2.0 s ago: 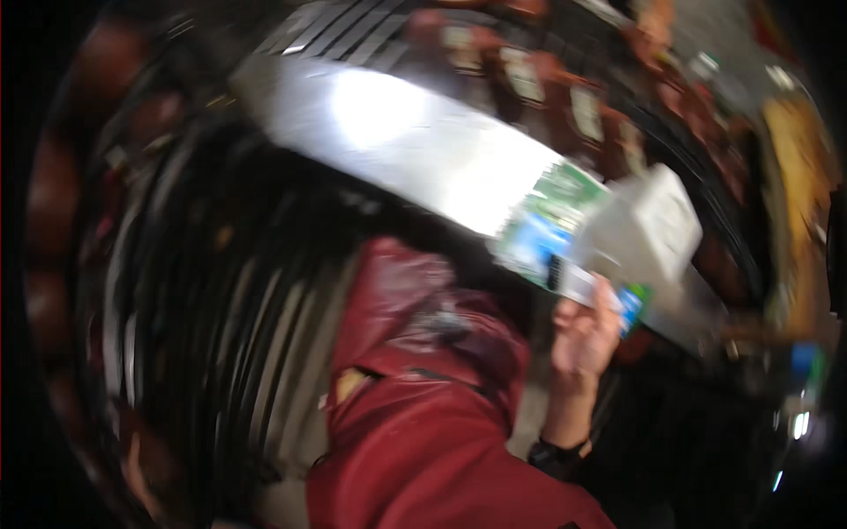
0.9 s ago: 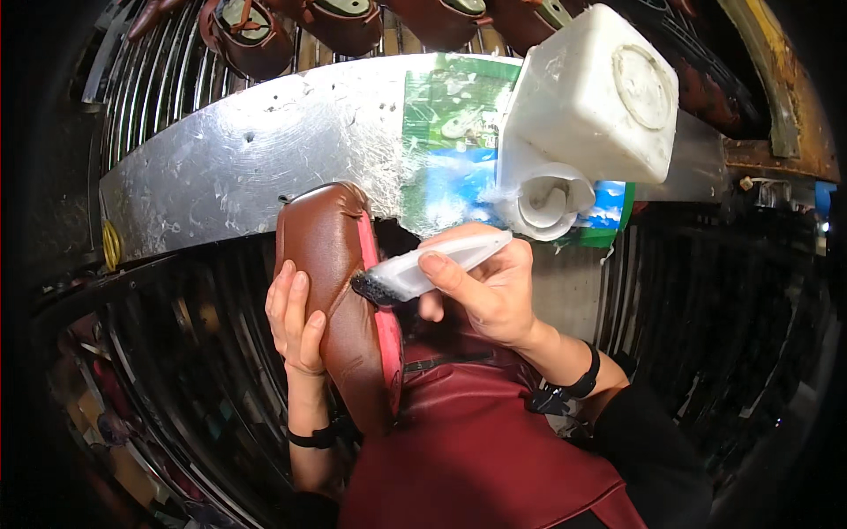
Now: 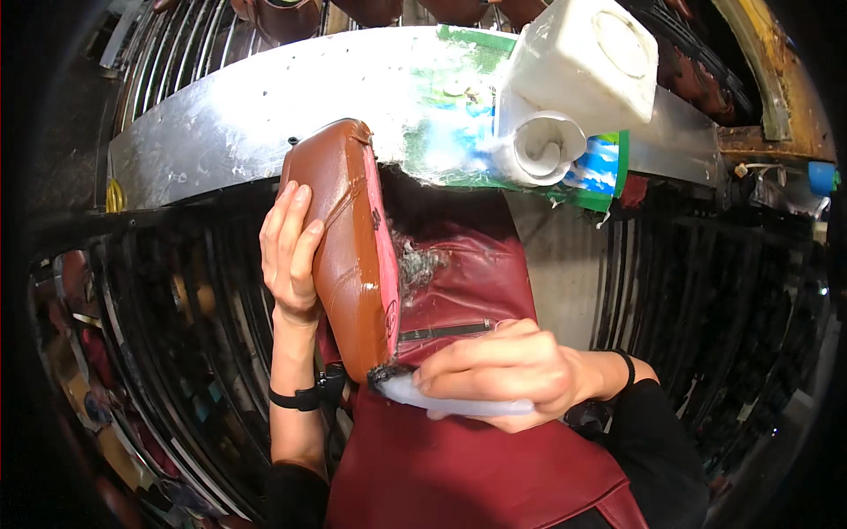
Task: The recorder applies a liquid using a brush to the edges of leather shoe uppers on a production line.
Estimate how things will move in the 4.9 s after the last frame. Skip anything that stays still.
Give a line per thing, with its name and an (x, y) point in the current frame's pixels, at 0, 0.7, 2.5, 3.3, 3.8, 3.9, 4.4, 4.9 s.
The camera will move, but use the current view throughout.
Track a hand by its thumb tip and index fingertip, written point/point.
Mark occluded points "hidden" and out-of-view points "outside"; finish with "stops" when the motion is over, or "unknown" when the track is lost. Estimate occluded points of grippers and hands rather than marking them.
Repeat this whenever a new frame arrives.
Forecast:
white-handled brush with black bristles: (450, 395) (530, 297) (496, 286) (557, 288) (432, 154) (433, 172) (507, 152) (503, 159)
brown leather shoe upper: (341, 245) (345, 201) (345, 223) (335, 213) (336, 205) (272, 148) (238, 29) (254, 10)
left hand: (327, 231)/(316, 221) (311, 174)/(300, 118) (293, 219)/(315, 181) (336, 214)/(341, 181) (272, 187)/(292, 157) (218, 139)/(226, 115) outside/(211, 6) (214, 506)/(211, 498)
right hand: (455, 388)/(425, 374) (515, 348)/(507, 286) (476, 319)/(474, 308) (562, 317)/(514, 296) (464, 118)/(449, 140) (465, 155)/(446, 166) (535, 141)/(520, 151) (529, 145)/(507, 136)

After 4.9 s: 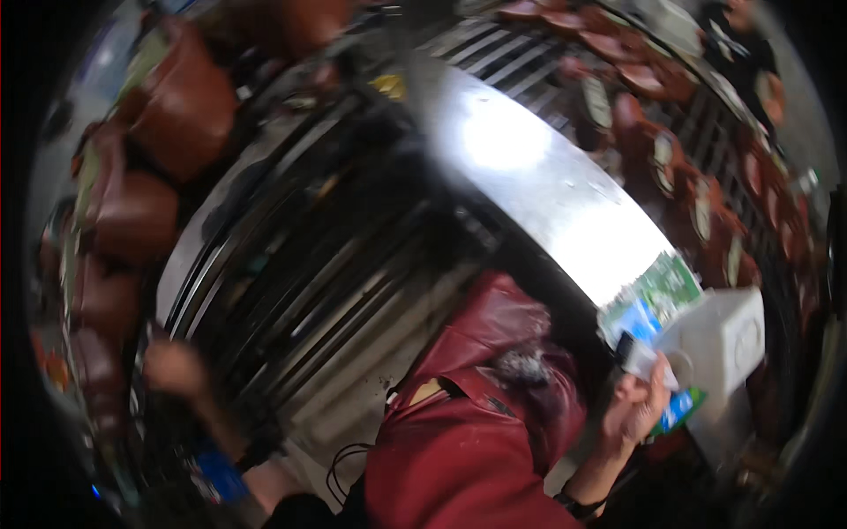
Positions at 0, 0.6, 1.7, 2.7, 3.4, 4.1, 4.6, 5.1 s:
white-handled brush with black bristles: (646, 361) (670, 404) (635, 282) (617, 431) (660, 320) (671, 387) (621, 407) (605, 425)
brown leather shoe upper: hidden (298, 338) (523, 312) (549, 315) (595, 205) (538, 337) (555, 335) (554, 319)
left hand: (189, 327)/(196, 322) (325, 312)/(342, 281) (525, 304)/(541, 293) (560, 295)/(588, 258) (571, 253)/(589, 186) (508, 343)/(533, 304) (533, 316)/(565, 300) (553, 291)/(568, 285)
right hand: (665, 365)/(657, 351) (673, 399)/(676, 394) (636, 273)/(628, 274) (600, 439)/(613, 421) (653, 323)/(661, 312) (691, 390)/(676, 383) (626, 406)/(620, 401) (595, 425)/(602, 416)

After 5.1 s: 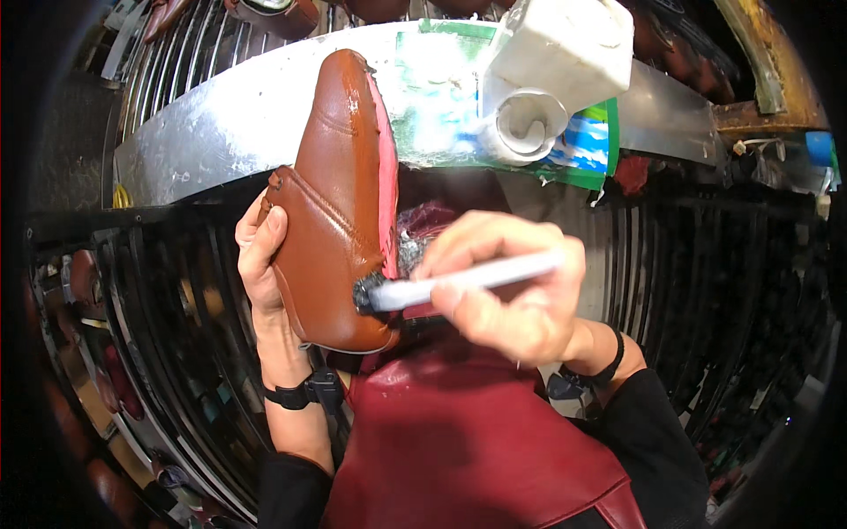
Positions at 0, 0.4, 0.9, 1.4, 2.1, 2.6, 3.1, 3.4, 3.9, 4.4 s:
white-handled brush with black bristles: (458, 282) (464, 263) (511, 195) (545, 187) (422, 114) (479, 120) (516, 132) (533, 148) (558, 146) (535, 153)
brown leather shoe upper: (336, 212) (330, 201) hidden hidden (330, 179) (219, 26) (247, 1) stops
brown leather shoe upper: hidden hidden hidden hidden hidden hidden hidden hidden (55, 356) (257, 248)
left hand: (277, 206)/(306, 174) (267, 183)/(301, 164) unknown
right hand: (440, 296)/(438, 276) (440, 300)/(435, 266) (521, 230)/(457, 183) (511, 232)/(478, 165) (457, 94)/(440, 109) (500, 108)/(486, 123) (543, 114)/(526, 115) (564, 133)/(545, 128) (549, 141)/(557, 133) (537, 143)/(539, 140)

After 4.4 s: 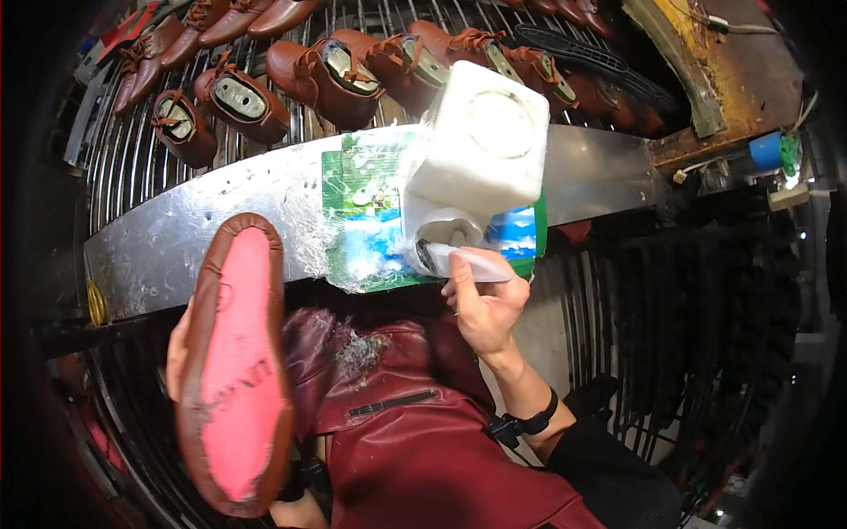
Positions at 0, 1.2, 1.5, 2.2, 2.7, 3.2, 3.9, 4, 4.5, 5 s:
white-handled brush with black bristles: (466, 263) (355, 297) (380, 430) (411, 438) (383, 251) (495, 255) (430, 305) (416, 343) (410, 395) (448, 422)
brown leather shoe upper: (236, 364) (297, 333) (300, 336) (308, 328) (267, 221) (275, 270) (324, 330) (325, 325) (298, 325) (288, 336)
left hand: (230, 328)/(190, 301) (283, 330)/(275, 323) (286, 326)/(273, 316) (277, 307)/(268, 271) (270, 266)/(253, 191) (243, 322)/(221, 261) (284, 365)/(282, 308) (278, 355)/(284, 301) (249, 323)/(264, 293) (250, 323)/(270, 293)
right hand: (467, 255)/(469, 250) (355, 290)/(351, 288) (384, 437)/(362, 426) (393, 456)/(386, 432) (376, 286)/(342, 241) (486, 250)/(484, 245) (430, 302)/(424, 303) (413, 346)/(409, 340) (397, 404)/(399, 393) (448, 431)/(410, 423)

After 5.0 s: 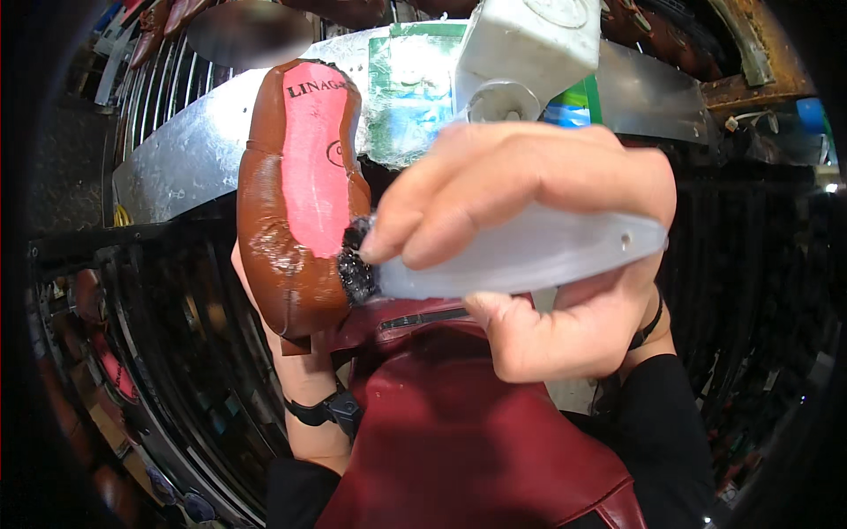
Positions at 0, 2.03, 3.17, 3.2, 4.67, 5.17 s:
white-handled brush with black bristles: (500, 251) (553, 141) (358, 86) (363, 83) (390, 109) (531, 106)
brown leather shoe upper: (302, 198) (231, 14) stops
brown leather shoe upper: hidden (78, 402) (315, 220) (315, 220) (292, 142) (252, 100)
right hand: (498, 278)/(442, 240) (546, 134)/(552, 125) (351, 80)/(352, 91) (351, 78)/(352, 89) (387, 149)/(350, 88) (527, 94)/(524, 93)

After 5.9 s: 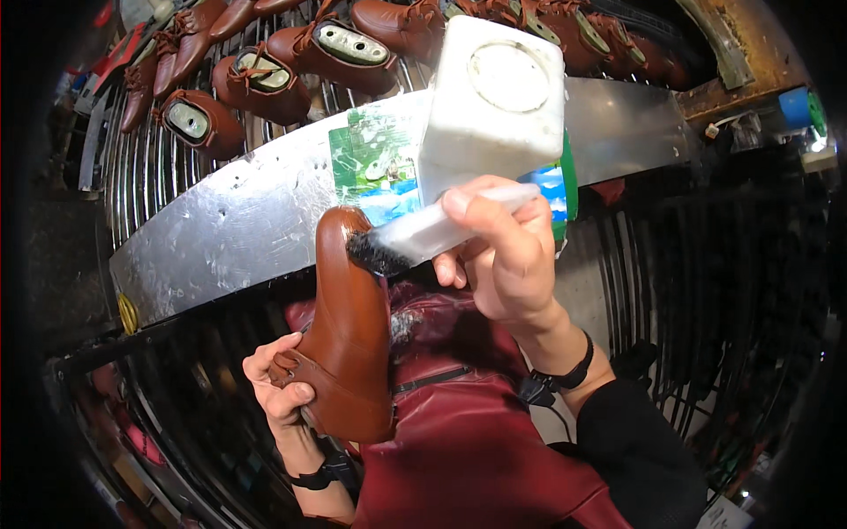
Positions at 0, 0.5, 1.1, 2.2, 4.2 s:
white-handled brush with black bristles: (439, 227) (414, 420) (408, 406) (356, 222) (487, 234)
brown leather shoe upper: (344, 331) (319, 328) (291, 307) (285, 303) (192, 125)
left hand: (307, 388)/(290, 330) (269, 346)/(279, 306) (232, 312)/(259, 282) (301, 334)/(278, 297) (190, 405)/(171, 406)
right hand: (460, 203)/(445, 221) (400, 428)/(402, 415) (399, 438)/(386, 410) (350, 231)/(357, 235) (486, 231)/(488, 220)

